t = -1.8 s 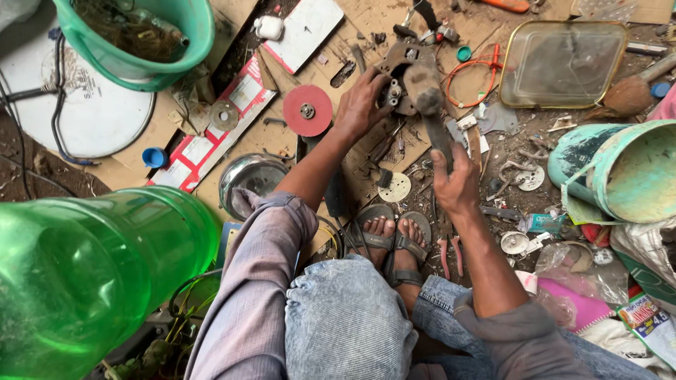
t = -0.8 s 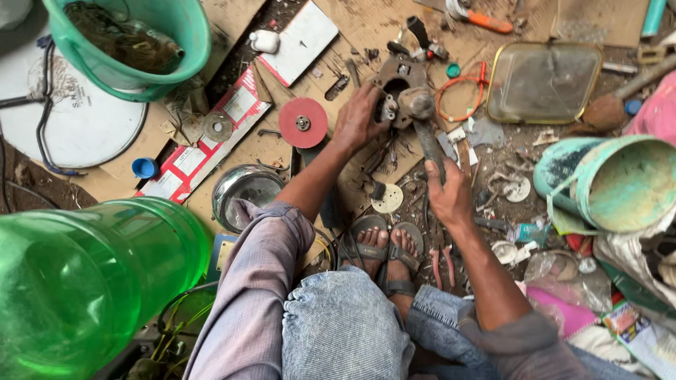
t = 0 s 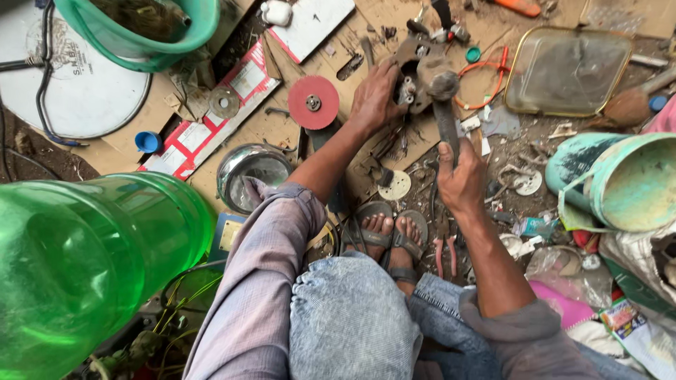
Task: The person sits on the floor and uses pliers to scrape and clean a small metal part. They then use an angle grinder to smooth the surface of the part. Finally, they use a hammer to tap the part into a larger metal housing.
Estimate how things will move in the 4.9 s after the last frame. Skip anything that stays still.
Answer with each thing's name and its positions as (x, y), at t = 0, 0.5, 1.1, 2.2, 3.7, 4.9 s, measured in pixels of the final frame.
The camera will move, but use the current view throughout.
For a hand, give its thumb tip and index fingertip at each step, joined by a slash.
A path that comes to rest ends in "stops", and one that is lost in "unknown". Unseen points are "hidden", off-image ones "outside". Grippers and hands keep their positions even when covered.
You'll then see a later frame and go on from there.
heavy hammer with dark handle: (446, 116) (456, 132) (445, 124) (444, 112) (435, 127) (471, 101)
small metal part: (407, 91) (410, 82) (409, 88) (402, 87) (403, 88) (406, 75)
left hand: (404, 110)/(400, 70) (409, 103)/(401, 62) (410, 101)/(405, 62) (407, 104)/(402, 69) (408, 98)/(406, 63) (407, 93)/(405, 58)
right hand: (442, 146)/(449, 150) (446, 143)/(452, 152) (442, 146)/(442, 159) (444, 140)/(445, 162) (437, 139)/(440, 138) (450, 128)/(448, 142)

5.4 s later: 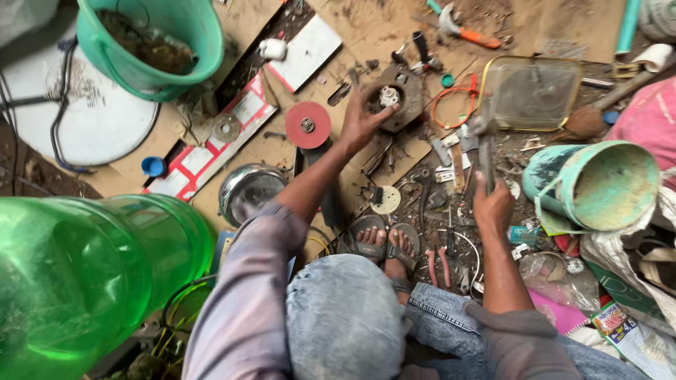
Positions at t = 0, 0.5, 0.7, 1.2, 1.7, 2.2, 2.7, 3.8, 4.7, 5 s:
heavy hammer with dark handle: (486, 156) outside outside outside outside outside outside outside (521, 140) (547, 155)
small metal part: (389, 97) (453, 264) (484, 373) outside outside outside outside (436, 378) (390, 368) (389, 351)
left hand: (396, 109)/(390, 87) (442, 248)/(468, 251) (470, 365)/(498, 344) outside outside outside outside outside/(449, 350) outside/(384, 313) outside/(380, 289)
right hand: (477, 176)/(484, 186) (497, 212)/(502, 202) (544, 284)/(545, 263) outside outside outside outside (536, 289)/(550, 280) (481, 148)/(495, 150) (513, 134)/(527, 124)

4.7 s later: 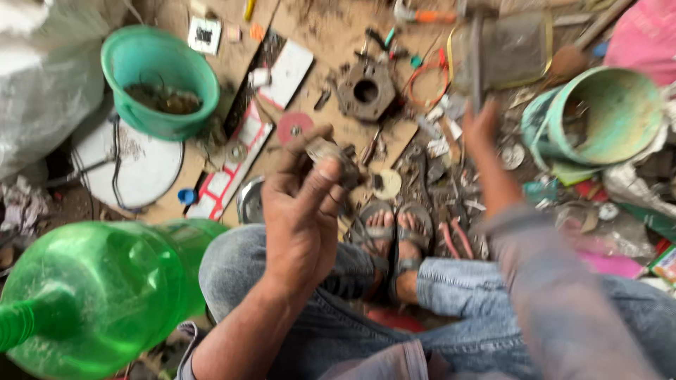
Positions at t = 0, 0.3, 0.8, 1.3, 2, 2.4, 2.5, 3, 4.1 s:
heavy hammer with dark handle: (476, 58) (495, 57) hidden hidden hidden hidden hidden hidden hidden
small metal part: (330, 157) (323, 142) (330, 163) (354, 196) (373, 206) (372, 211) (375, 212) (376, 221) (337, 211)
slim dark metal scraping tool: hidden hidden hidden hidden (456, 127) (500, 225) (484, 230) (417, 236) (424, 250)
left hand: (329, 161)/(322, 127) (330, 153)/(315, 109) (325, 170)/(328, 124) (336, 177)/(368, 170) (350, 185)/(388, 171) (346, 181)/(391, 191) (346, 183)/(391, 194) (356, 193)/(385, 202) (294, 187)/(334, 184)
right hand: (468, 95)/(485, 96) (490, 72)/(498, 59) (413, 173)/(409, 169) (372, 171)/(366, 162) (473, 141)/(476, 117) (492, 242)/(480, 211) (483, 252)/(473, 216) (461, 258)/(435, 234) (420, 263)/(412, 233)

